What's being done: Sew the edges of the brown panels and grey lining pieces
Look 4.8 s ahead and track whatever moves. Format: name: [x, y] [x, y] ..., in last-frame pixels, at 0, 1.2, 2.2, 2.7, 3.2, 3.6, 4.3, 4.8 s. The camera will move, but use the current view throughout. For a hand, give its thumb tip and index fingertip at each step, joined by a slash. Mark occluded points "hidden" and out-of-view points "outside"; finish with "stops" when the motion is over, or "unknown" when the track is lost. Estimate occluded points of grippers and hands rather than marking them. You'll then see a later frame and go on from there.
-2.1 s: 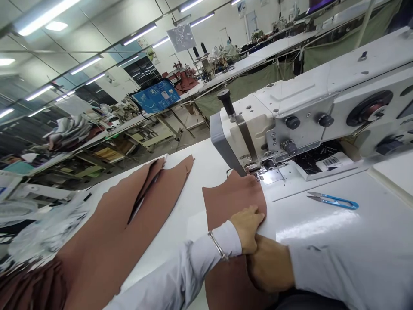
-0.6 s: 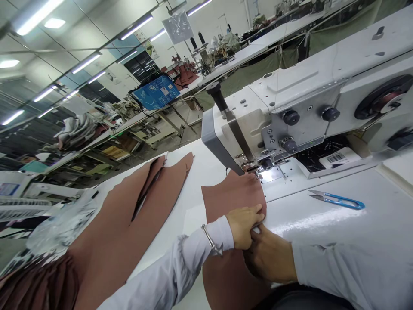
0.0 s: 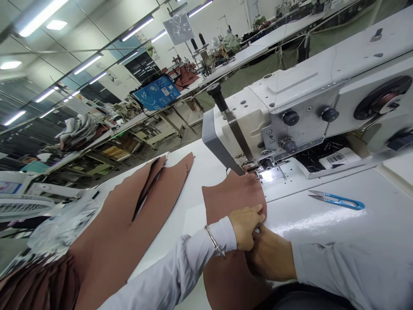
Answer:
brown fabric panel with grey backing: [227, 215] [234, 240] [237, 234] [240, 228] [245, 223] [242, 225] [250, 237] [252, 232]
left hand: [249, 243]/[265, 224] [258, 216]/[263, 195] [253, 206]/[259, 184] [249, 200]/[258, 192] [251, 199]/[260, 195] [249, 202]/[253, 200] [259, 201]/[261, 193] [258, 193]/[258, 183]
right hand: [249, 261]/[245, 250] [252, 242]/[247, 241] [258, 217]/[257, 224] [255, 205]/[256, 210] [257, 222]/[248, 203] [256, 222]/[249, 207] [265, 234]/[258, 223] [263, 218]/[256, 212]

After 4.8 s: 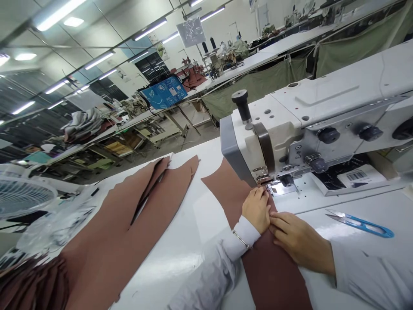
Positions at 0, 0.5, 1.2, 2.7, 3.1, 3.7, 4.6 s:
brown fabric panel with grey backing: [263, 251] [263, 256] [264, 246] hidden [260, 203] [265, 233] [264, 238]
small black tag: hidden hidden hidden hidden hidden [263, 202] [269, 192]
left hand: [269, 207]/[269, 195] [271, 219]/[274, 207] [267, 206]/[272, 200] unknown
right hand: [275, 237]/[268, 229] [273, 270]/[268, 258] [265, 257]/[259, 239] unknown

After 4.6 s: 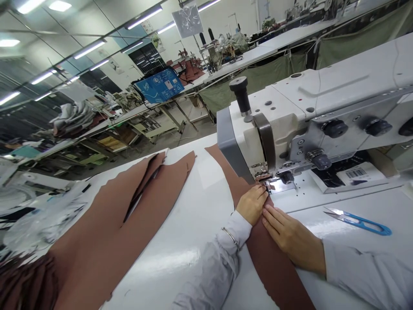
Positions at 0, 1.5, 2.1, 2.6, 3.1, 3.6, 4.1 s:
brown fabric panel with grey backing: [261, 237] [264, 237] [265, 236] [267, 238] [265, 231] [261, 230] [258, 219]
left hand: [265, 198]/[269, 193] [264, 205]/[270, 197] [264, 204]/[269, 196] [265, 204]/[271, 196] [263, 201]/[269, 193] [262, 199]/[268, 189] [259, 189]/[265, 183]
right hand: [273, 234]/[262, 220] [276, 216]/[267, 216] [276, 217]/[268, 217] [276, 216]/[267, 216] [274, 209]/[266, 211] [273, 228]/[264, 221] [266, 216]/[259, 207]

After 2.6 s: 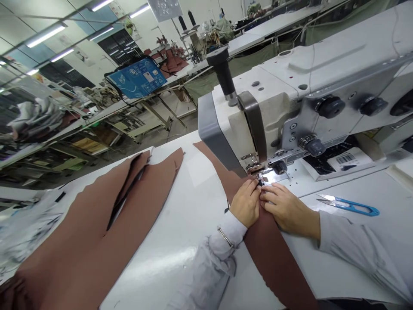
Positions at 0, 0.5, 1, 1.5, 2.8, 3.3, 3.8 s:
brown fabric panel with grey backing: [262, 231] [260, 224] [256, 223] [252, 213] [178, 260] [169, 275] [158, 287]
blue thread snips: [349, 205] [349, 205] [349, 205] [349, 205] hidden [277, 220] [277, 223]
small black tag: [261, 182] [259, 178] hidden hidden outside hidden hidden
left hand: [258, 197]/[264, 188] [256, 194]/[262, 185] [255, 192]/[261, 182] [251, 182]/[257, 176] outside [209, 251]/[209, 218] [213, 272]/[215, 239]
right hand: [270, 208]/[261, 209] [268, 201]/[260, 204] [268, 221]/[258, 214] [260, 209]/[252, 201] unknown

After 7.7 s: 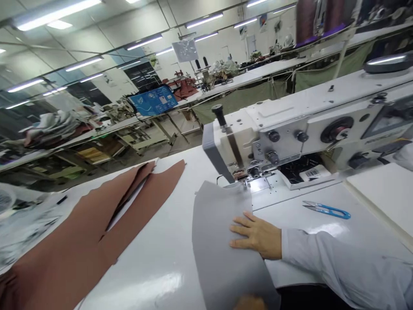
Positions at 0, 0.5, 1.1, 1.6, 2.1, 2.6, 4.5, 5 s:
brown fabric panel with grey backing: [226, 245] [225, 248] [223, 250] [224, 262] [226, 263] [232, 254] [242, 241] [216, 265]
blue thread snips: [328, 210] [328, 210] [328, 210] [328, 210] [328, 210] [328, 210] [328, 210] [287, 221]
white barcode label: hidden hidden [236, 208] [234, 207] [236, 206] [239, 199] [232, 180] [210, 198]

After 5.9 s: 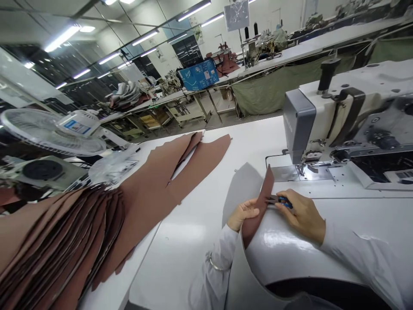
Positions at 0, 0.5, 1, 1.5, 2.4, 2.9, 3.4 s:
brown fabric panel with grey backing: [244, 237] [245, 237] [237, 224] [229, 230] [240, 230] stops
blue thread snips: [279, 201] [269, 201] [298, 192] [286, 203] [278, 218] stops
white barcode label: [261, 182] [261, 193] [261, 206] [264, 212] [266, 222] stops
left hand: [260, 214]/[262, 202] [262, 215]/[261, 204] [263, 236]/[265, 226] [263, 243]/[270, 235] [256, 257]/[271, 231] [256, 257]/[270, 233] [256, 258]/[272, 234]
right hand: [280, 205]/[278, 198] [269, 205]/[268, 200] [292, 195]/[292, 191] [287, 202]/[290, 204] [278, 226]/[282, 224] [275, 224]/[281, 225] [277, 227]/[280, 227]

